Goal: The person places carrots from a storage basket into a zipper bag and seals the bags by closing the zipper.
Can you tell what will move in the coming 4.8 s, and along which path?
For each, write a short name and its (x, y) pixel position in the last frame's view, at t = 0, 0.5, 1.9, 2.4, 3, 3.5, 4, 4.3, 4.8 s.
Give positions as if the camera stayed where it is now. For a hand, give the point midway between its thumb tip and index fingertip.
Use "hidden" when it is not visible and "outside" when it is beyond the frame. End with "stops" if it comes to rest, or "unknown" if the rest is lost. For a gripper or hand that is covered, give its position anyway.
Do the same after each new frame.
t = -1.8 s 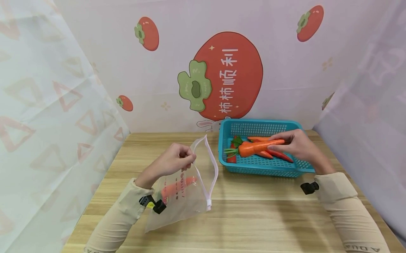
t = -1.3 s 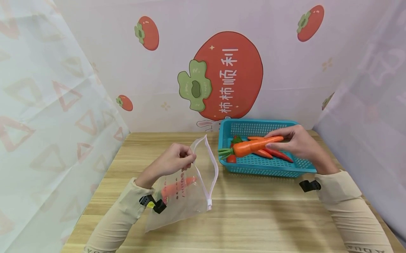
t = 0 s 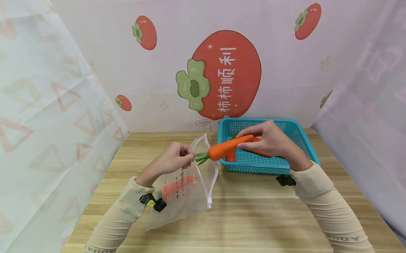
translucent zipper bag: (185, 187) (185, 186) (189, 184) (192, 183) (194, 181) (196, 182) (197, 180) (196, 180) (193, 182)
orange carrot with green top: (226, 147) (219, 152) (212, 163) (209, 166) (208, 167) (202, 170) (202, 176) (201, 178) (198, 180)
left hand: (193, 161) (192, 160) (192, 155) (192, 153) (190, 150) (191, 150) (187, 147) stops
right hand: (239, 144) (230, 150) (219, 158) (216, 160) (217, 157) (210, 163) (218, 160) (231, 152) (235, 153)

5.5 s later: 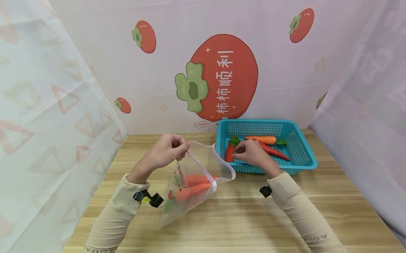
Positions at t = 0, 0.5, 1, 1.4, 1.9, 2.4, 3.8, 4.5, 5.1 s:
red chili pepper: (230, 153) (230, 153) (230, 153) (230, 153) (229, 151) (230, 151) (243, 144) (247, 143) (248, 147)
right hand: (233, 155) (234, 160) (234, 161) (232, 159) (229, 160) (232, 159) (249, 143) (258, 141) (266, 145)

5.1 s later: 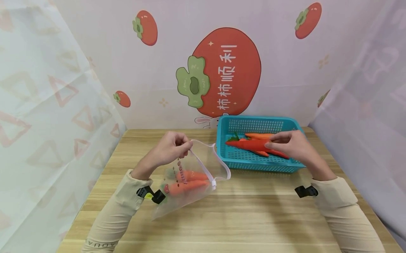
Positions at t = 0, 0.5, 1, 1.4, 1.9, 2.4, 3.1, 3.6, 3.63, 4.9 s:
red chili pepper: (250, 145) (251, 149) (248, 151) (242, 153) (229, 156) (217, 165) (211, 170) (212, 169) (212, 169) (194, 176)
right hand: (267, 143) (273, 146) (270, 148) (263, 147) (246, 150) (234, 158) (230, 163) (232, 163) (232, 163) (241, 159)

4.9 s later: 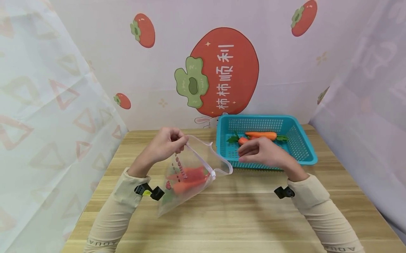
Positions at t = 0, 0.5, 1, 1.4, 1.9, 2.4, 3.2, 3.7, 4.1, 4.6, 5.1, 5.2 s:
right hand: (240, 157) (262, 148) (274, 147) (277, 150) (279, 149) (281, 153) (282, 155) (282, 150) (280, 145) (282, 141) (285, 142) (286, 142)

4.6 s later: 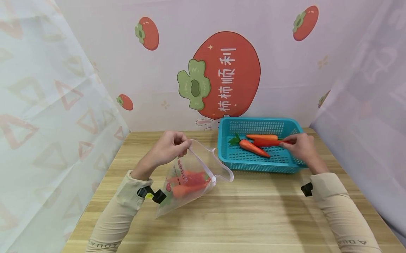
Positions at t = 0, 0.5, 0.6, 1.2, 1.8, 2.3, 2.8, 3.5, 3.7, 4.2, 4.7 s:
red chili pepper: (268, 143) (267, 142) (267, 142) (262, 144) (254, 148) (248, 153) (241, 158) (231, 162) (229, 163) (222, 167) (218, 166)
right hand: (283, 144) (286, 145) (287, 145) (287, 146) (281, 150) (278, 151) (271, 154) (258, 156) (253, 158) (240, 163) (234, 165)

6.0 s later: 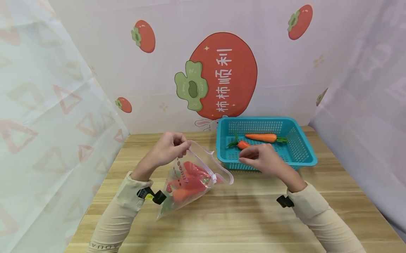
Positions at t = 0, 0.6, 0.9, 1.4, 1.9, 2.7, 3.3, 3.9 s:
right hand: (241, 160) (256, 151) (259, 152) (261, 155) stops

